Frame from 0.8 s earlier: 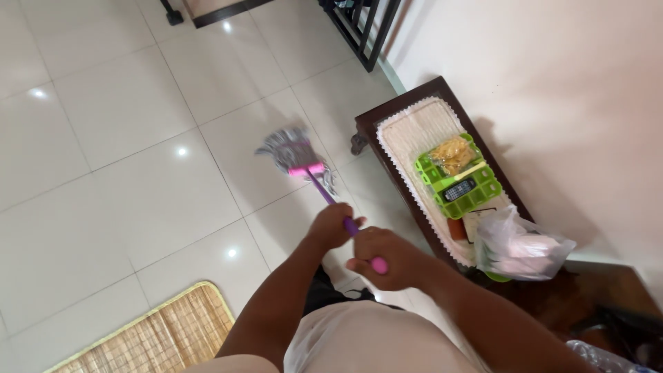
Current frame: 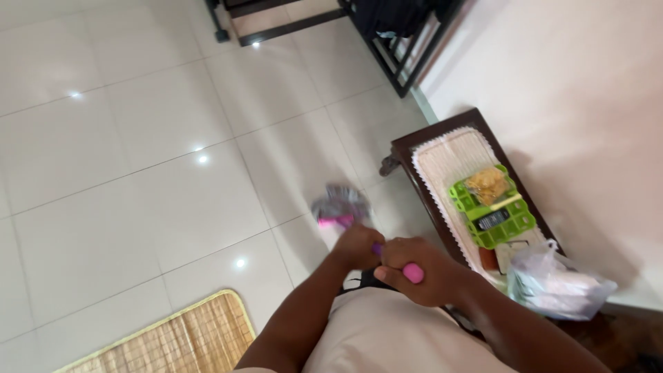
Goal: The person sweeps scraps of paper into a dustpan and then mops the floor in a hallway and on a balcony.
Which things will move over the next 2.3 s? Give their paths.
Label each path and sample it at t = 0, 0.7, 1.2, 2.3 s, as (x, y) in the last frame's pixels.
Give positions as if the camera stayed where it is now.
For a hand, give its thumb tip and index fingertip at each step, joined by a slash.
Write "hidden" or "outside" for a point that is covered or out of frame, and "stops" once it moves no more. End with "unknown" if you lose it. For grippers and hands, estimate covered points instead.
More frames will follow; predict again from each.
string mop with purple and pink handle: (340, 220) (301, 154) (297, 110) (336, 90)
left hand: (383, 254)/(381, 248) (341, 195)/(340, 189) (338, 143)/(333, 146) (379, 130)/(376, 129)
right hand: (381, 272)/(401, 274) (337, 203)/(357, 196) (332, 129)/(352, 121) (369, 73)/(392, 72)

